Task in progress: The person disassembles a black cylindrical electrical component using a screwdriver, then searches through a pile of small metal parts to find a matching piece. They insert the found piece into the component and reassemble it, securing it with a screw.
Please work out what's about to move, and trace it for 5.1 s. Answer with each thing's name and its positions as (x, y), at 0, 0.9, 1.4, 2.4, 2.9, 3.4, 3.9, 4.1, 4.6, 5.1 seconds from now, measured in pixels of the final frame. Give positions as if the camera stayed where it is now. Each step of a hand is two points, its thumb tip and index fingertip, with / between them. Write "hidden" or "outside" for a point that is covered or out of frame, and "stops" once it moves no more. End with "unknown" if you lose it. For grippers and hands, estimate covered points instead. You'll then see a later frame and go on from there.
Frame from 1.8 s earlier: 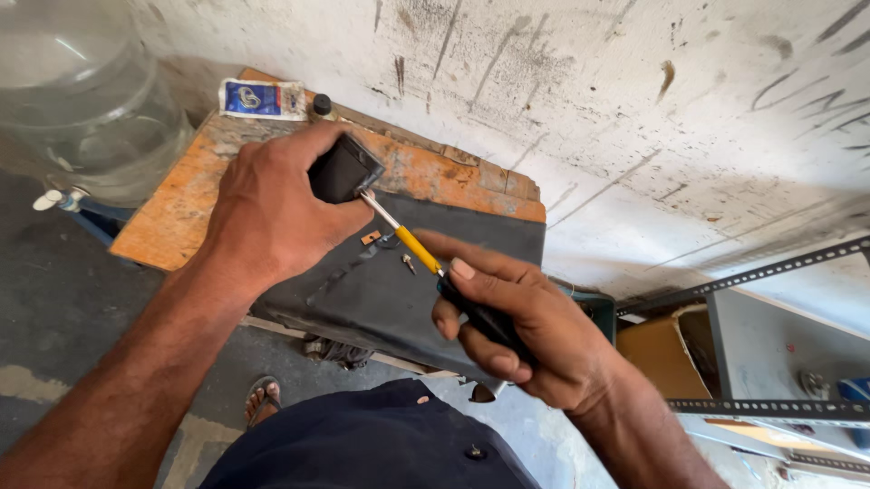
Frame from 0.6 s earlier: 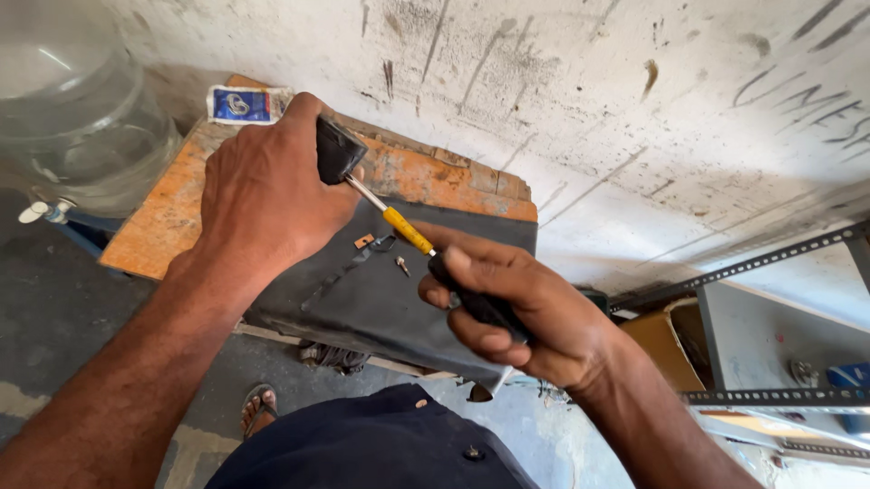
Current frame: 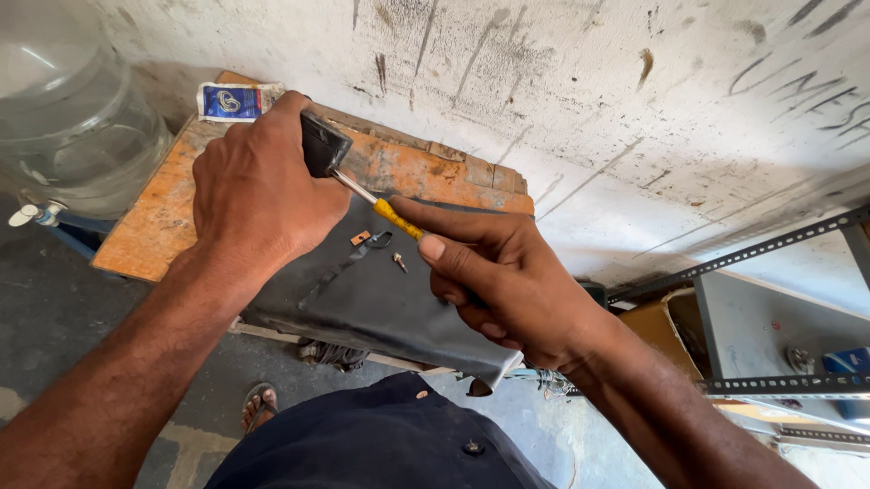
yellow and black screwdriver: (415, 234) (427, 266) (413, 247) (418, 211) (412, 201) (418, 200) (441, 253) (430, 268) (433, 259) (467, 255)
black hollow lamp housing: (321, 147) (324, 164) (314, 152) (301, 162) (298, 164) (300, 166) (317, 206) (322, 219) (348, 220) (358, 240)
left hand: (334, 183)/(307, 137) (331, 197)/(302, 124) (323, 191)/(292, 129) (343, 180)/(300, 163) (330, 188)/(294, 161) (337, 187)/(305, 164) (351, 219)/(314, 190) (358, 228)/(318, 206) (375, 234)/(345, 190) (379, 241)/(342, 200)
right hand: (432, 247)/(403, 205) (423, 245)/(395, 244) (436, 242)/(400, 239) (462, 207)/(466, 183) (485, 187)/(458, 183) (457, 217)/(458, 186) (455, 241)/(455, 220) (456, 242)/(449, 238) (472, 242)/(450, 252) (459, 273)/(461, 259)

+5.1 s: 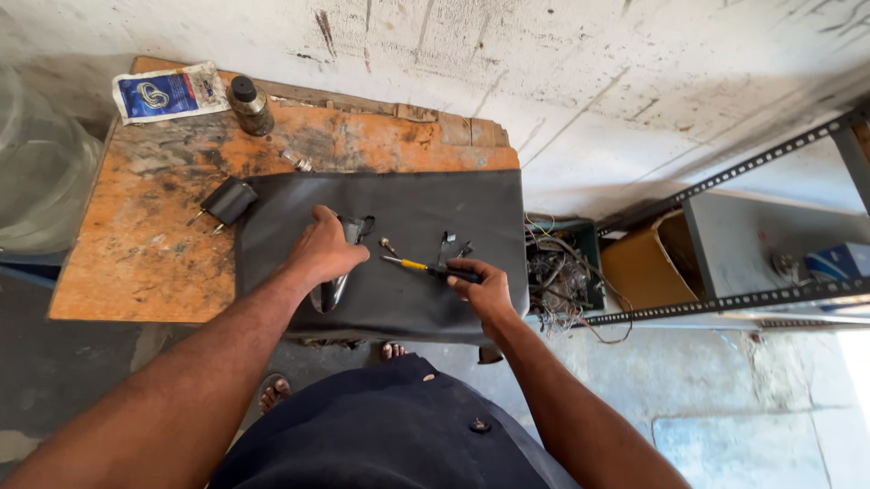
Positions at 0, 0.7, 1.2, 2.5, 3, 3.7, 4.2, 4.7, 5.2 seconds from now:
black hollow lamp housing: (340, 255) (356, 246) (344, 213) (436, 119) (426, 88) (431, 85) (439, 110) (436, 151) (414, 183)
black round socket with metal tab: hidden hidden hidden (475, 101) (490, 69) (505, 63) (514, 86) (526, 108) (516, 116)
left hand: (360, 255)/(320, 216) (386, 248)/(353, 234) (360, 235)/(339, 198) (421, 173)/(409, 123) (459, 136)/outside (473, 153)/outside (491, 184)/(497, 13) (484, 205)/(448, 109) (452, 231)/(434, 151)
right hand: (448, 280)/(449, 264) (375, 228)/(379, 244) (394, 248)/(402, 239) (488, 43)/(458, 116) (507, 16)/(478, 96) (532, 13)/(490, 72) (544, 43)/(483, 85) (557, 75)/(502, 98) (543, 84)/(490, 101)

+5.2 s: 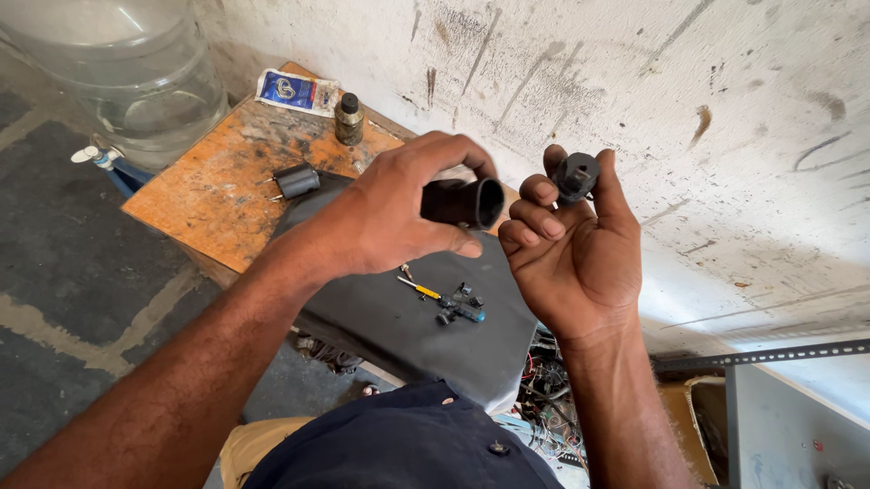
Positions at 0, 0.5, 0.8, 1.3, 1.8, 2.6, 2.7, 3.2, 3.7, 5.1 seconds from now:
black hollow lamp housing: (459, 204) (385, 240) (379, 242) (358, 247) (363, 262) (340, 274) stops
black round socket with metal tab: (576, 177) (536, 181) (534, 188) (530, 195) (541, 173) (505, 138) (506, 138) (502, 127) (509, 130) (344, 138)
left hand: (479, 261)/(489, 183) (382, 271)/(395, 231) (377, 269)/(388, 231) (361, 267)/(377, 238) (351, 280)/(369, 225) (483, 139)/(498, 111) (484, 138)/(497, 112) (497, 161)/(512, 92) (505, 155)/(503, 119) (355, 119)/(361, 133)
right hand: (612, 156)/(556, 155) (579, 167)/(535, 167) (580, 180)/(536, 173) (551, 208)/(537, 183) (551, 200)/(544, 155) (498, 176)/(532, 114) (494, 170)/(533, 104) (508, 166)/(538, 136) (537, 155)/(543, 158) (471, 228)/(474, 233)

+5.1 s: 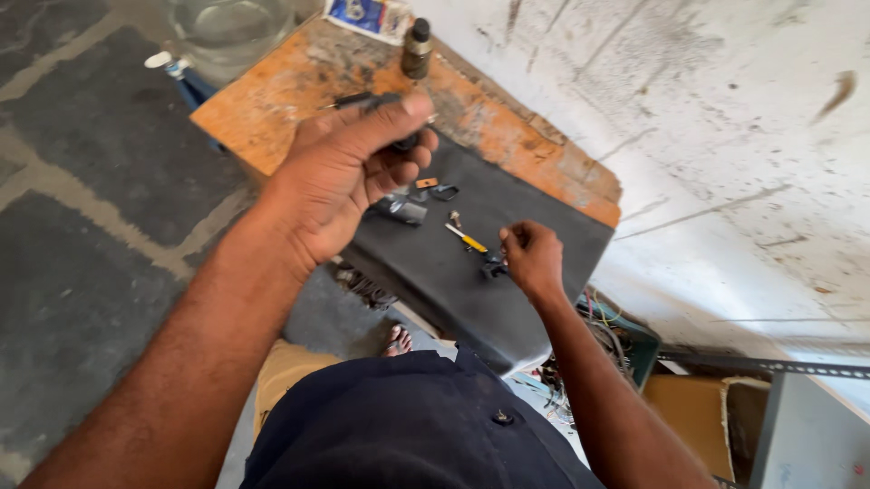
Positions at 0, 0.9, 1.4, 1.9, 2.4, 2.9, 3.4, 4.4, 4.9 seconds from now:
black round socket with metal tab: (398, 129) (385, 88) (408, 91) (409, 124) (473, 158) (536, 221) (519, 221) (541, 242) (555, 205)
threaded metal bolt: (455, 221) hidden hidden (378, 185) (409, 241) hidden hidden (608, 270) (595, 233)
silver hex nut: (454, 215) hidden hidden (383, 186) hidden hidden hidden (479, 294) (476, 279)
left hand: (414, 111)/(417, 125) (347, 42)/(400, 88) (375, 55)/(418, 100) (383, 80)/(424, 136) (463, 95)/(481, 142) (539, 185)/(527, 203) (524, 191)/(495, 207) (529, 188)/(536, 247) (527, 156)/(543, 225)
right hand: (504, 229)/(506, 233) (499, 250)/(507, 246) (525, 250)/(533, 249) (381, 204)/(403, 184) (401, 252)/(413, 231) (489, 302)/(499, 285) (490, 323)/(498, 314) (651, 289)/(650, 265) (635, 260)/(659, 254)

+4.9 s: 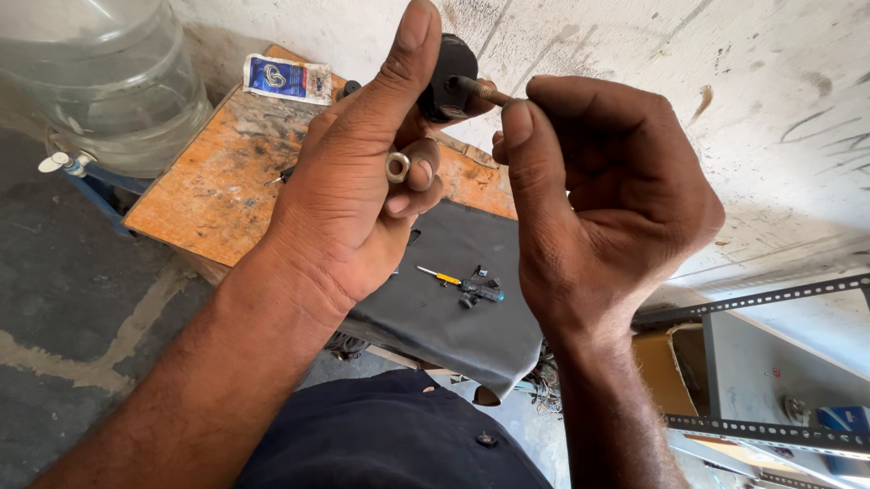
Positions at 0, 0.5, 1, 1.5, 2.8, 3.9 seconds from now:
black round socket with metal tab: (450, 77) (452, 73) (427, 59) (412, 102) outside outside
threaded metal bolt: (489, 94) (468, 96) (445, 107) (429, 135) hidden outside
silver hex nut: (397, 167) (405, 174) (394, 194) (393, 221) hidden hidden
left hand: (406, 11)/(450, 114) (429, 30)/(465, 84) (420, 72)/(442, 39) (402, 109)/(396, 92) outside outside
right hand: (528, 110)/(548, 104) (493, 114)/(510, 97) (461, 123)/(459, 116) (449, 141)/(433, 147) outside outside

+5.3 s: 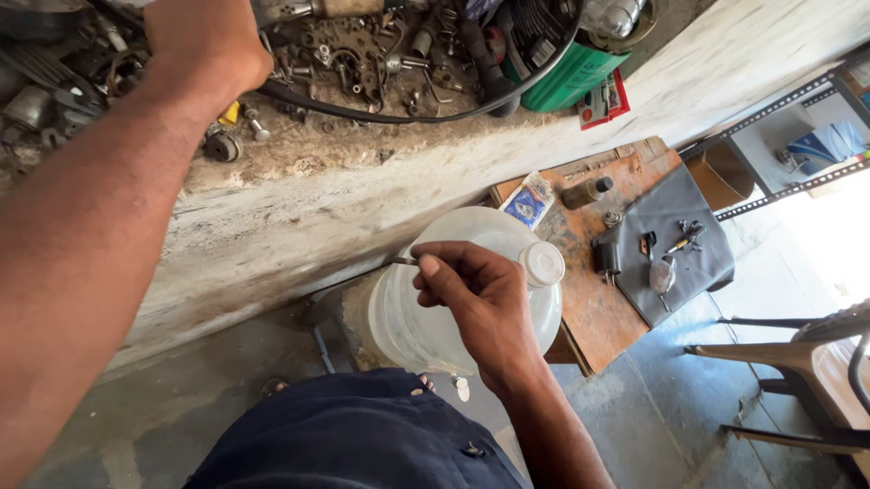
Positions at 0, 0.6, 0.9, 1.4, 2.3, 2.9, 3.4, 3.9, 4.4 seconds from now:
black round socket with metal tab: hidden hidden (303, 132) (377, 221) (503, 90) (472, 113) (308, 293) (276, 315) (260, 332)
threaded metal bolt: (405, 261) (416, 257) (448, 232) (469, 219) (598, 77) hidden hidden hidden hidden
short dark metal screw: hidden hidden hidden (451, 218) (593, 70) (569, 94) (395, 254) hidden hidden
left hand: (249, 57)/(226, 33) (250, 52)/(225, 18) (359, 150)/(351, 150) (440, 214)/(430, 216) (633, 98)/(604, 59) (584, 135)/(564, 115) (400, 272)/(381, 234) (367, 289)/(356, 262) (352, 300)/(343, 274)
right hand: (426, 262)/(415, 254) (438, 261)/(426, 248) (470, 239)/(457, 226) (497, 237)/(482, 219) (648, 103)/(607, 70) (612, 122)/(584, 92) (442, 82)/(440, 93) (466, 75)/(465, 61) (454, 67)/(452, 51)

